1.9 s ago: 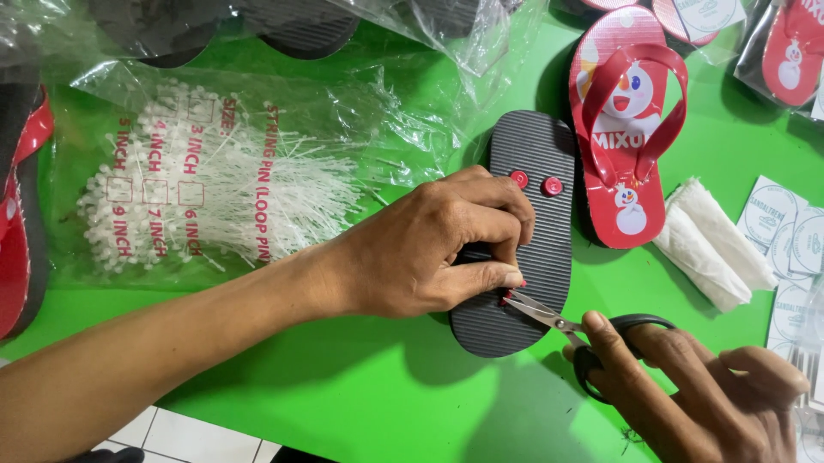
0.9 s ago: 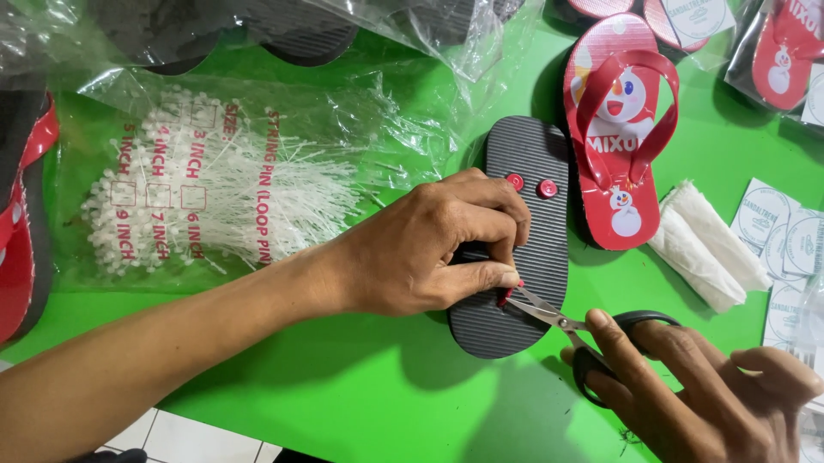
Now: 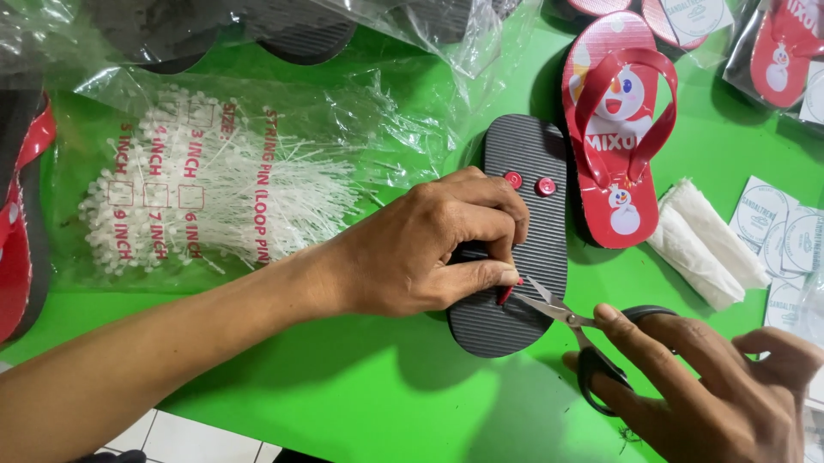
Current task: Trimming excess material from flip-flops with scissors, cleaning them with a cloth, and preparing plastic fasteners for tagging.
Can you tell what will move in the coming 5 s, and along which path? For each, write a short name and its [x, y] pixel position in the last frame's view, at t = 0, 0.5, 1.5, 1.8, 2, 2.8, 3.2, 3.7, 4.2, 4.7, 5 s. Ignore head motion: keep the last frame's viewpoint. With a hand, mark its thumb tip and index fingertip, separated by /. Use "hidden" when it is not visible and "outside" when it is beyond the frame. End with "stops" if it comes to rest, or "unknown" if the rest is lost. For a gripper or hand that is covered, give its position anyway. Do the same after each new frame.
black-handled scissors: [581, 324] [576, 316] [579, 318] [579, 317] [578, 320] [579, 316] [612, 316] [592, 321] [582, 317] [578, 324] [561, 355]
left hand: [520, 281]/[496, 278] [520, 279]/[489, 276] [520, 279]/[500, 275] [522, 280]/[499, 276] [522, 279]/[499, 275] [521, 280]/[500, 276] [521, 285]/[498, 278] [510, 303]/[504, 284] [487, 344]/[494, 326] [495, 357]/[505, 313] [494, 357]/[526, 292]
right hand: [577, 341]/[606, 301] [593, 337]/[601, 306] [585, 343]/[598, 297] [593, 341]/[603, 295] [597, 342]/[597, 302] [590, 342]/[592, 297] [601, 335]/[631, 297] [594, 354]/[602, 308] [597, 352]/[592, 307] [596, 358]/[589, 317] [576, 403]/[567, 337]

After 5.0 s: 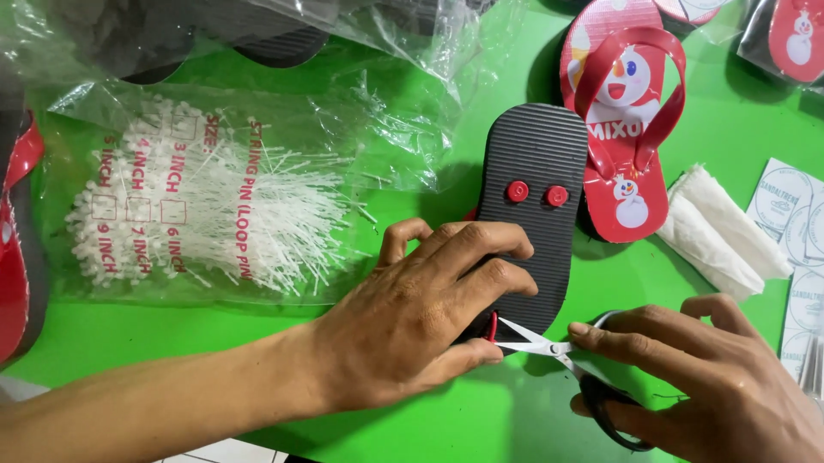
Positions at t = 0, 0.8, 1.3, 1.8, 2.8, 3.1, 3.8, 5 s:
right hand: [583, 402]/[572, 335] [583, 395]/[573, 334] [598, 389]/[579, 339] [577, 390]/[570, 334] [589, 393]/[575, 339] [585, 396]/[569, 339] [574, 403]/[568, 337] [582, 394]/[570, 335]

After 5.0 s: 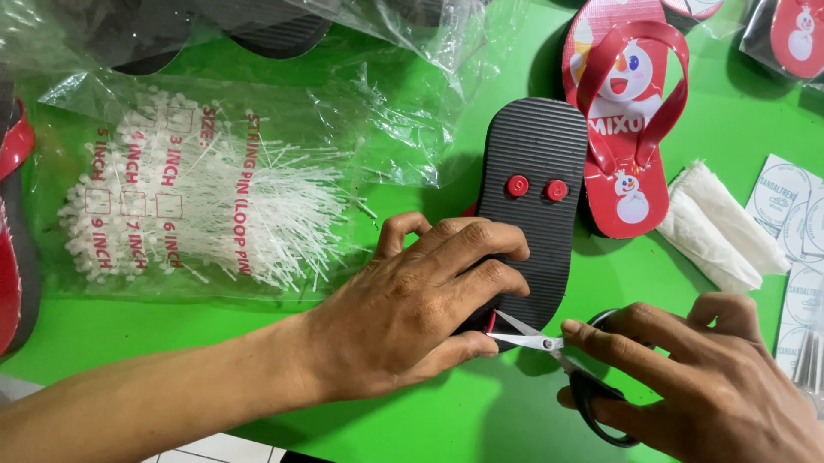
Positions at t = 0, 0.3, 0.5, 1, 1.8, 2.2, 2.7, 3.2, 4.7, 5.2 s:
black-handled scissors: [559, 349] [560, 351] [562, 347] [560, 347] [605, 314] [615, 310] [614, 309] [625, 302] [651, 350] [651, 350]
red flip-flop with black sole: [525, 220] [525, 220] [526, 220] [525, 220] [539, 225] [547, 222] [541, 204] [533, 182] [735, 208] outside
left hand: [492, 358]/[516, 292] [493, 356]/[516, 292] [491, 356]/[515, 294] [490, 357]/[517, 294] [534, 338]/[521, 294] [517, 320]/[522, 321] [500, 318]/[519, 270] [498, 241]/[503, 186] outside/[756, 149] outside/[784, 59]
right hand: [580, 389]/[569, 330] [581, 401]/[570, 333] [594, 391]/[576, 331] [587, 386]/[572, 339] [580, 354]/[617, 294] [589, 352]/[625, 291] [588, 350]/[625, 291] [596, 341]/[634, 287] [689, 354]/[708, 219] outside/[818, 186]

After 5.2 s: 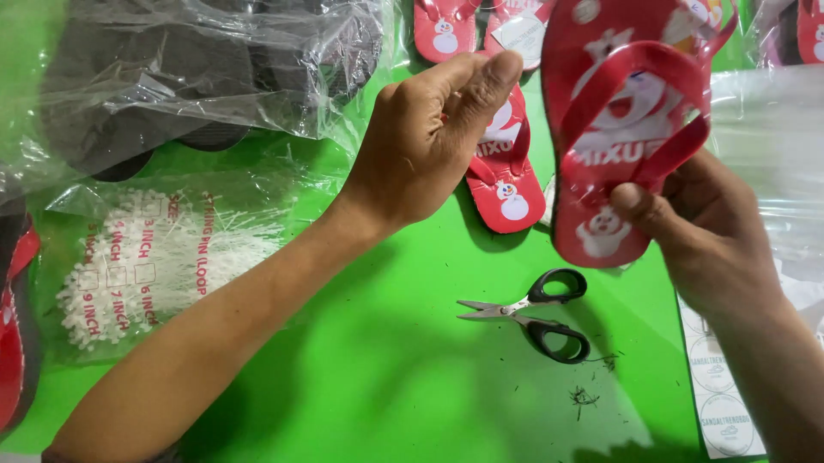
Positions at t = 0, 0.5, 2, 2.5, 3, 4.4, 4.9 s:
black-handled scissors: [523, 313] [523, 313] [523, 313] [523, 313] [523, 313] [523, 313] [542, 303]
red flip-flop with black sole: [618, 126] [620, 96] [596, 98] [604, 130] [592, 118] hidden [578, 67]
red flip-flop with black sole: [498, 141] [477, 151] [471, 101] [494, 113] [498, 110] hidden [472, 121]
white cloth: [551, 206] [551, 206] [551, 206] [551, 206] [551, 206] [390, 350] [350, 284]
left hand: [506, 75]/[517, 96] [445, 112]/[448, 78] [423, 131]/[398, 88] [542, 120]/[491, 10] [591, 98]/[570, 49] unknown
right hand: [624, 200]/[616, 169] [633, 140]/[639, 109] [577, 164]/[580, 138] [576, 178]/[563, 152] [568, 175]/[569, 127] [417, 347]/[398, 339] [386, 283]/[359, 278]

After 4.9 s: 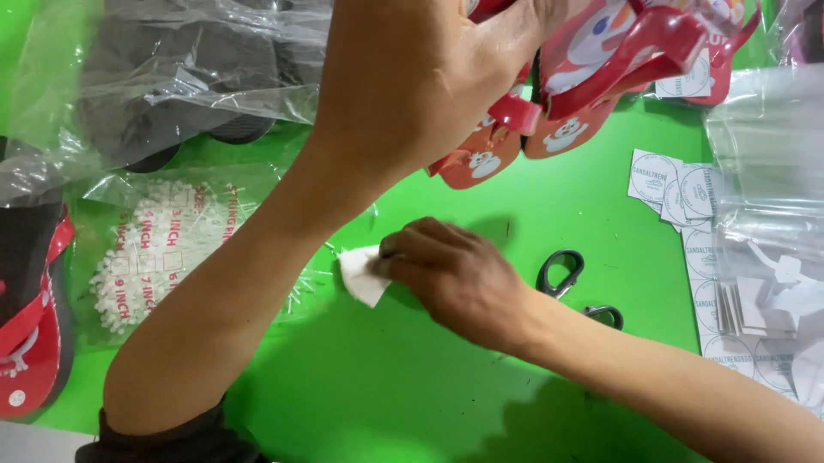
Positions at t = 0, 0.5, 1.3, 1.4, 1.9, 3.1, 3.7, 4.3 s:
black-handled scissors: [556, 291] [547, 318] stops
red flip-flop with black sole: [595, 62] [546, 153] [514, 158] [508, 159] [512, 159] [547, 158] [552, 157] [556, 154]
red flip-flop with black sole: [489, 116] [436, 175] [436, 179] [435, 180] [436, 179] [441, 176] stops
white cloth: [367, 274] [464, 421] [453, 256] [441, 303] [487, 288] [633, 167] [585, 225] [595, 261]
left hand: outside/[487, 41] [522, 100]/[486, 100] [513, 99]/[467, 105] [515, 98]/[463, 105] [519, 101]/[485, 99] [524, 101]/[497, 90] [522, 99]/[495, 94] [531, 103]/[505, 96]
right hand: [401, 274]/[376, 269] [497, 401]/[467, 387] [487, 281]/[457, 258] [477, 309]/[443, 295] [535, 306]/[499, 285] [650, 188]/[637, 162] [616, 253]/[588, 231] [645, 295]/[612, 246]

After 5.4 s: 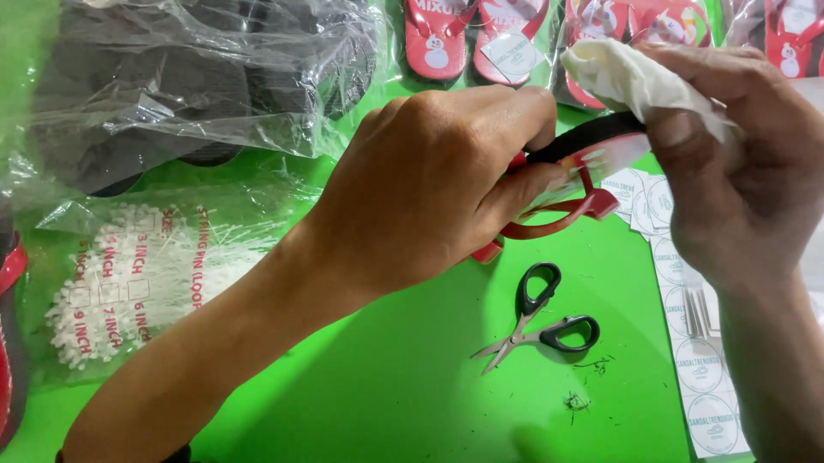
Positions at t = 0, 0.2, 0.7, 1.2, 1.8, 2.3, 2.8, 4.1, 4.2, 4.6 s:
red flip-flop with black sole: [566, 174] hidden [618, 209] [624, 207] [541, 189] [530, 191] stops
red flip-flop with black sole: [496, 219] [504, 203] [461, 209] [471, 216] [413, 184] [419, 201] [428, 209] [468, 226] [473, 219] [436, 195]
white cloth: [637, 85] [643, 120] [644, 138] [652, 128] [609, 77] [601, 89] [496, 209] [385, 313] [443, 302] [478, 244]
left hand: [563, 173]/[512, 155] [563, 196]/[542, 144] [498, 220]/[486, 155] [501, 293]/[473, 180] [450, 217]/[421, 142] [467, 238]/[423, 166] [475, 254]/[437, 163] [482, 163]/[433, 223] [478, 151]/[431, 213] [418, 92]/[373, 164]
right hand: [658, 129]/[655, 61] [600, 178]/[638, 92] [613, 189]/[641, 112] [628, 182]/[651, 102] [598, 122]/[588, 94] [598, 109]/[598, 79] [497, 234]/[497, 218] [408, 310]/[398, 289] [393, 330]/[391, 308] [476, 253]/[472, 240]

